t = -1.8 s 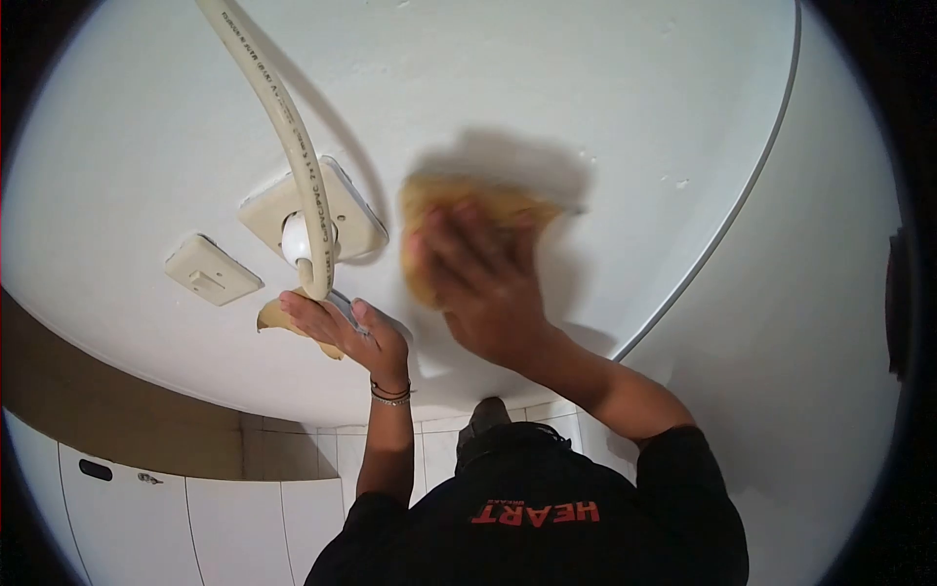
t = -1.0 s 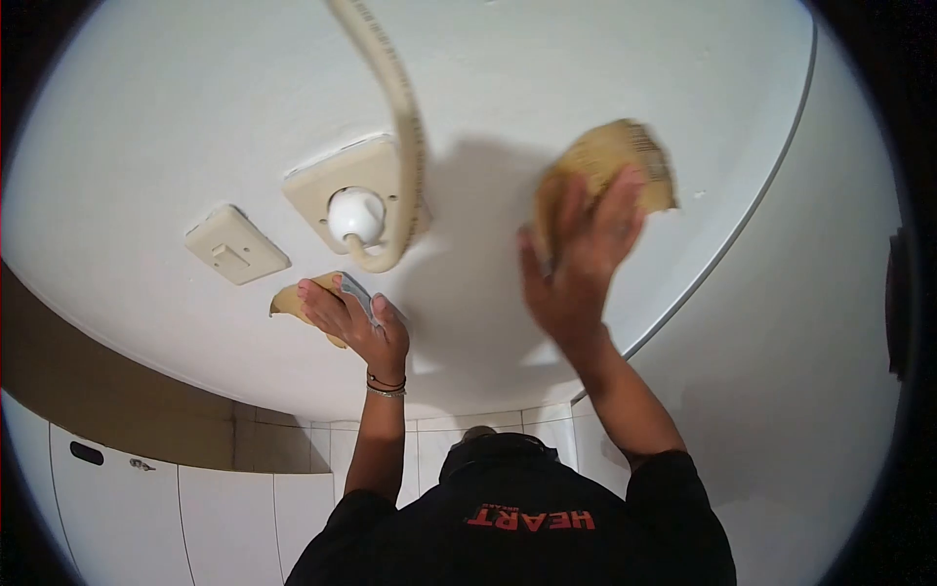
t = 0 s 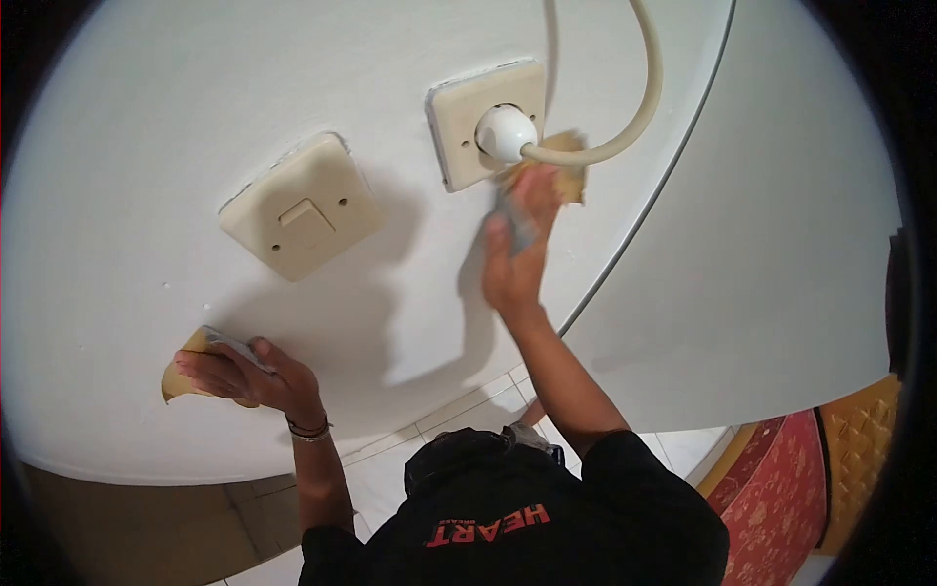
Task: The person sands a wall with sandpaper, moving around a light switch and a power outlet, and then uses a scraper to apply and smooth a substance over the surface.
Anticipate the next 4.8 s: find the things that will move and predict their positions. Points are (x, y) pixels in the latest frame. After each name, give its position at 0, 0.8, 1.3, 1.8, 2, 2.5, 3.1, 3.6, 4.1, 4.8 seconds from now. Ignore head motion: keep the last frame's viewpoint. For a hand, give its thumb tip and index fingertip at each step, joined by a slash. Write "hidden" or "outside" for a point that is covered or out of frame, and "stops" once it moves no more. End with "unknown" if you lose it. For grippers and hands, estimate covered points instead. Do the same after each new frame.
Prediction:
tan and gray sandpaper sheet: (205, 363) (163, 380) stops
tan and gray sandpaper sheet: (539, 183) (312, 256) (270, 305) (269, 275) (265, 304) (244, 268) (256, 296) (250, 300) (274, 328) (235, 336)
left hand: (251, 345)/(198, 340) (201, 370)/(168, 365) (202, 369)/(170, 361) (203, 369)/(173, 361) (203, 369)/(174, 361) (202, 371)/(175, 363) (201, 372)/(176, 364) stops
right hand: (478, 227)/(510, 179) (279, 293)/(312, 244) (258, 340)/(260, 292) (247, 318)/(267, 266) (256, 341)/(260, 294) (233, 319)/(230, 269) (251, 344)/(241, 301) (243, 345)/(237, 301) (259, 363)/(255, 324) (227, 379)/(219, 336)

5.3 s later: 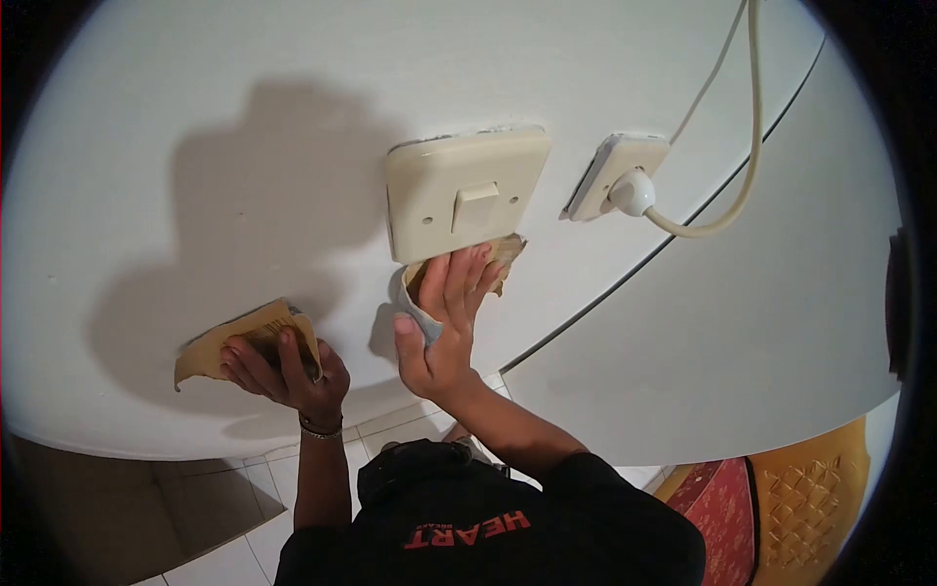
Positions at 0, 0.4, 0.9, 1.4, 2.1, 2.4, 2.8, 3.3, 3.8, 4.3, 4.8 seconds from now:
tan and gray sandpaper sheet: (246, 338) (245, 337) (249, 340) (246, 343) (239, 343) (227, 327) (227, 332) (257, 337) (251, 330) (196, 293) (172, 245)
tan and gray sandpaper sheet: (454, 283) (471, 276) (468, 302) (508, 276) (503, 290) (553, 251) (527, 271) stops
left hand: (317, 346)/(286, 326) (316, 346)/(284, 328) (311, 346)/(279, 329) (301, 346)/(268, 329) (299, 353)/(265, 331) (295, 328)/(262, 296) (297, 329)/(266, 293) (323, 330)/(289, 295) (310, 322)/(280, 280) (275, 299)/(239, 247) (264, 267)/(221, 205)
right hand: (392, 326)/(417, 267) (412, 305)/(450, 246) (432, 323)/(460, 275) (462, 298)/(498, 253) (485, 292)/(523, 251) (532, 254)/(549, 230) (516, 269)/(560, 226) (499, 276)/(545, 225) (498, 277)/(544, 228) (496, 280)/(541, 232) (498, 279)/(549, 233)

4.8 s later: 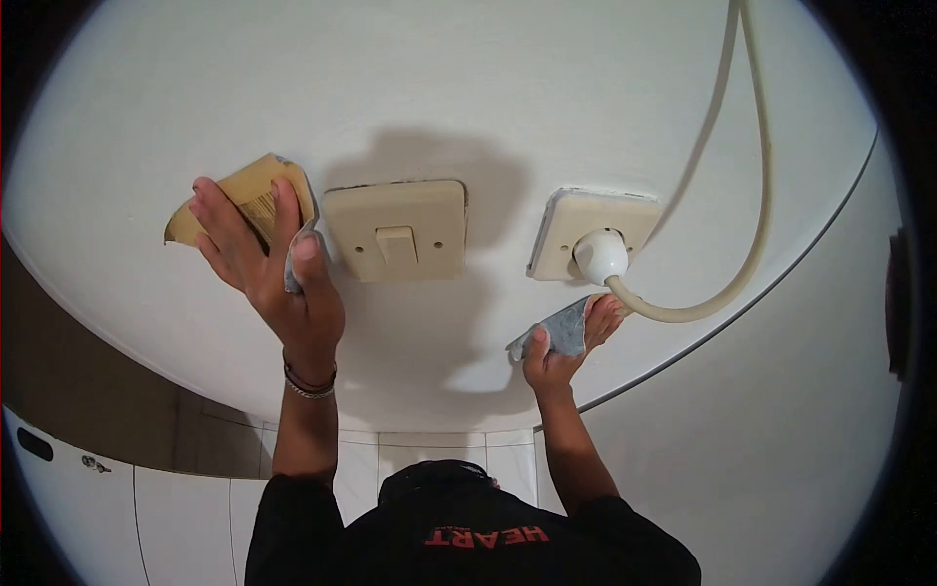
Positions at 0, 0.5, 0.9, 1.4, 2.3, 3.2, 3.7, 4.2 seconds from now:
tan and gray sandpaper sheet: (249, 205) (258, 231) (288, 178) (266, 134) (265, 28) outside (494, 28) (439, 36)
tan and gray sandpaper sheet: (565, 327) (683, 276) (697, 220) (721, 193) (750, 129) (775, 134) (725, 152) (721, 155)
left hand: (316, 247)/(298, 188) (293, 277)/(276, 212) (342, 237)/(306, 161) (308, 191)/(296, 112) (340, 72)/outside (515, 62)/outside (527, 116)/(570, 64) (501, 142)/(537, 78)
right hand: (537, 332)/(597, 300) (652, 275)/(702, 243) (648, 246)/(674, 197) (685, 216)/(713, 165) (712, 151)/(774, 119) (729, 146)/(767, 93) (677, 182)/(708, 125) (697, 189)/(696, 136)

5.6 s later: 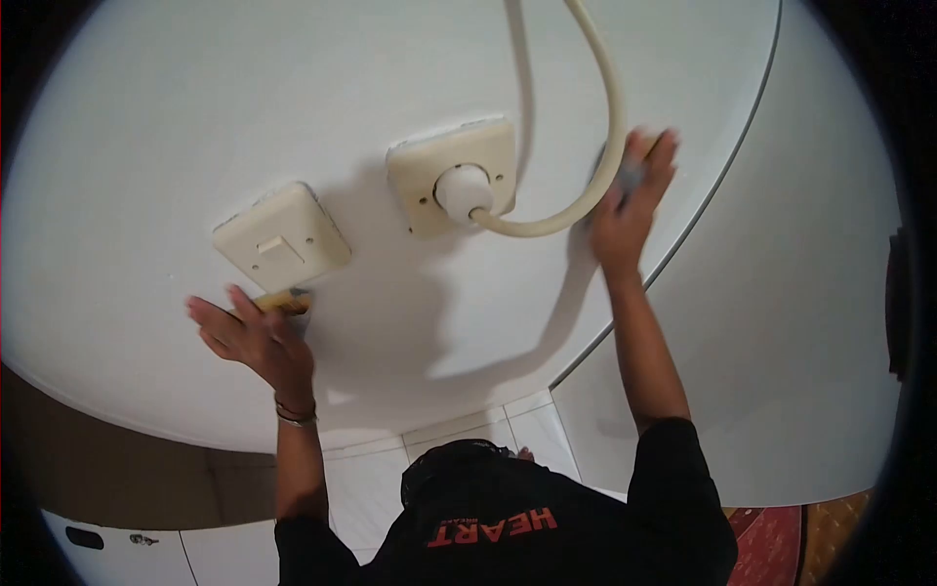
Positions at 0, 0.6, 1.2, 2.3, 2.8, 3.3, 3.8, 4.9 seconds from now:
tan and gray sandpaper sheet: (283, 305) (297, 348) (392, 421) (511, 345) (563, 327) (543, 364) (650, 308) (704, 198)
tan and gray sandpaper sheet: (634, 164) (564, 234) (524, 416) (510, 385) (484, 388) (440, 395) (458, 356) (171, 369)
left hand: (286, 317)/(237, 282) (310, 339)/(271, 339) (368, 416)/(370, 423) (484, 396)/(470, 380) (470, 387)/(451, 369) (443, 416)/(427, 394) (437, 377)/(431, 370) (200, 386)/(195, 393)
right hand: (588, 191)/(623, 145) (544, 249)/(583, 216) (532, 414)/(526, 416) (547, 367)/(535, 369) (607, 343)/(578, 332) (569, 381)/(561, 362) (658, 315)/(640, 321) (666, 209)/(707, 220)

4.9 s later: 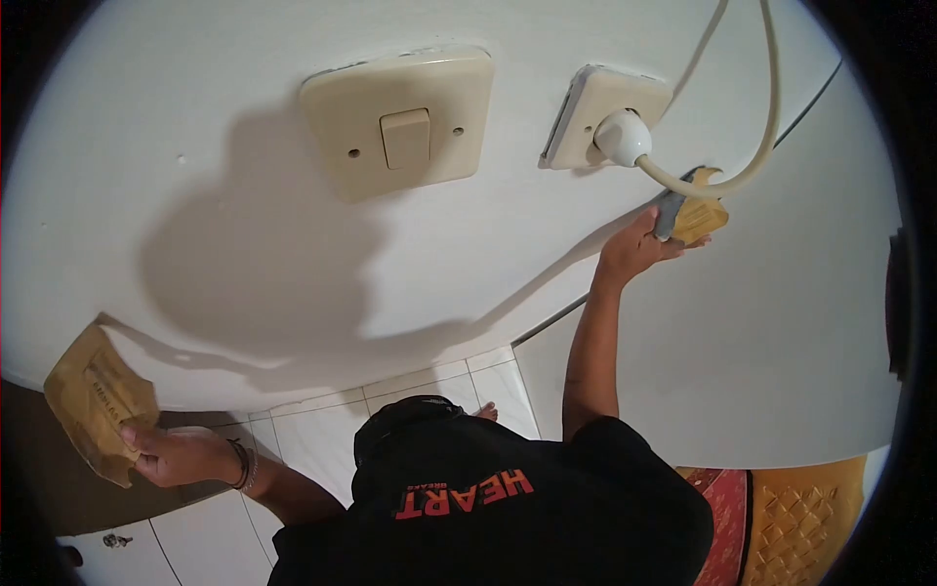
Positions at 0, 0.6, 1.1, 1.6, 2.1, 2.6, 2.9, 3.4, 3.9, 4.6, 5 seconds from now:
tan and gray sandpaper sheet: (693, 209) (671, 208) (627, 220) (661, 203) (673, 201) (668, 204) (592, 234) (578, 244) (617, 242) (548, 228) (615, 227)
tan and gray sandpaper sheet: (103, 400) (252, 280) (186, 303) (104, 306) (103, 299) (59, 323) (153, 318) (207, 302) (158, 322) (254, 303) (176, 328)
left hand: (129, 418)/(130, 416) (232, 295)/(225, 291) (170, 320)/(168, 349) (132, 319)/(132, 327) (167, 284)/(113, 301) (114, 292)/(74, 287) (219, 311)/(161, 299) (274, 317)/(226, 287) (225, 324)/(179, 302) (308, 301)/(255, 279) (249, 319)/(190, 312)
right hand: (645, 214)/(691, 233) (658, 206)/(677, 197) (594, 217)/(637, 198) (632, 196)/(661, 186) (618, 191)/(648, 177) (621, 198)/(655, 180) (540, 254)/(580, 221) (528, 271)/(562, 237) (568, 258)/(590, 229) (491, 274)/(528, 227) (559, 241)/(607, 213)

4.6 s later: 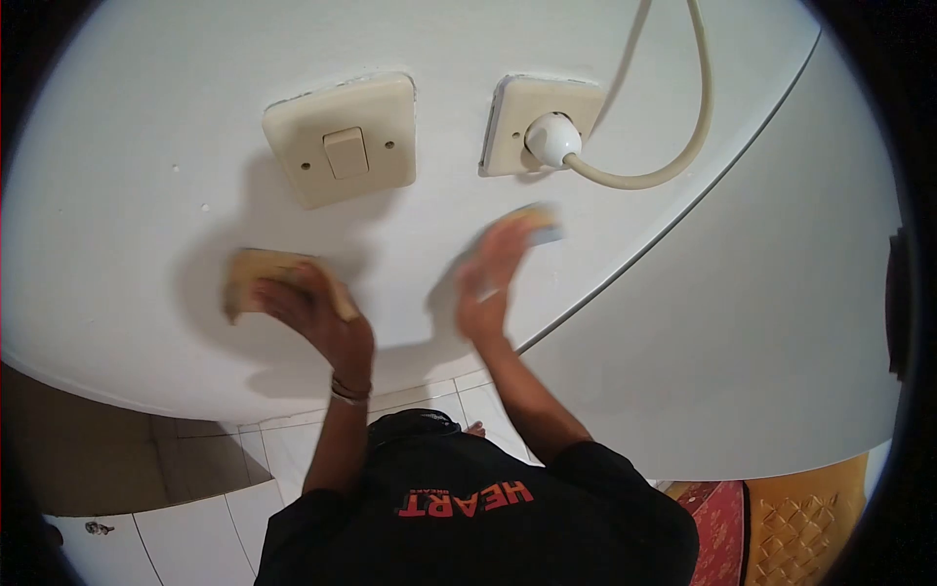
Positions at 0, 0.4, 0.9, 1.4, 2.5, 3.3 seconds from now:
tan and gray sandpaper sheet: (523, 231) (578, 230) (574, 232) (537, 220) (460, 287) (476, 227)
tan and gray sandpaper sheet: (278, 281) (206, 296) (224, 292) (255, 281) (224, 290) (230, 308)
left hand: (325, 283)/(282, 261) (274, 293)/(220, 284) (278, 299)/(223, 292) (300, 297)/(243, 281) (278, 306)/(246, 278) (278, 315)/(250, 297)
right hand: (476, 270)/(507, 231) (531, 241)/(572, 219) (521, 250)/(551, 228) (486, 262)/(508, 227) (433, 321)/(442, 285) (436, 273)/(466, 240)

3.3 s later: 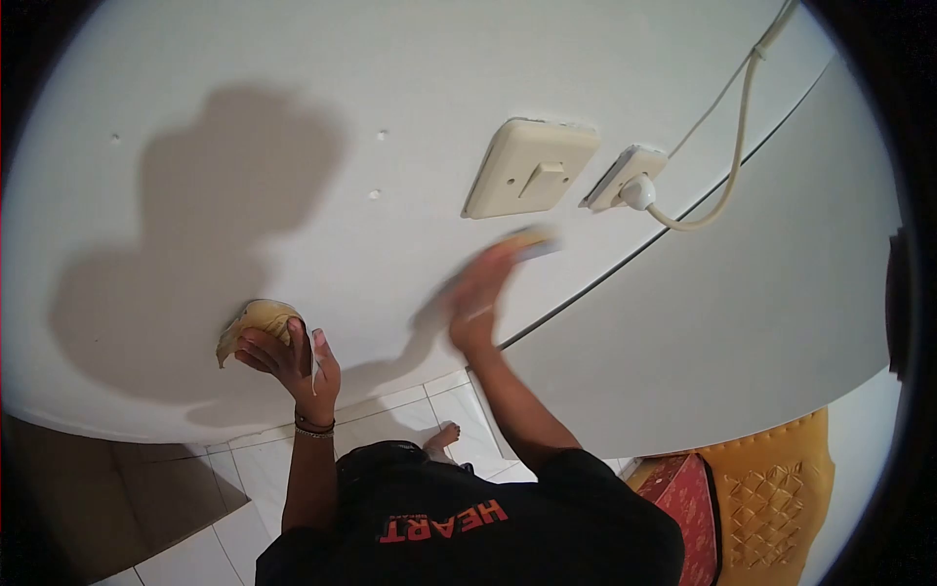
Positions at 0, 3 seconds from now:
tan and gray sandpaper sheet: (518, 248) (457, 303)
tan and gray sandpaper sheet: (259, 328) (101, 354)
left hand: (312, 334)/(291, 316) (155, 368)/(111, 350)
right hand: (482, 288)/(506, 258) (423, 317)/(457, 291)

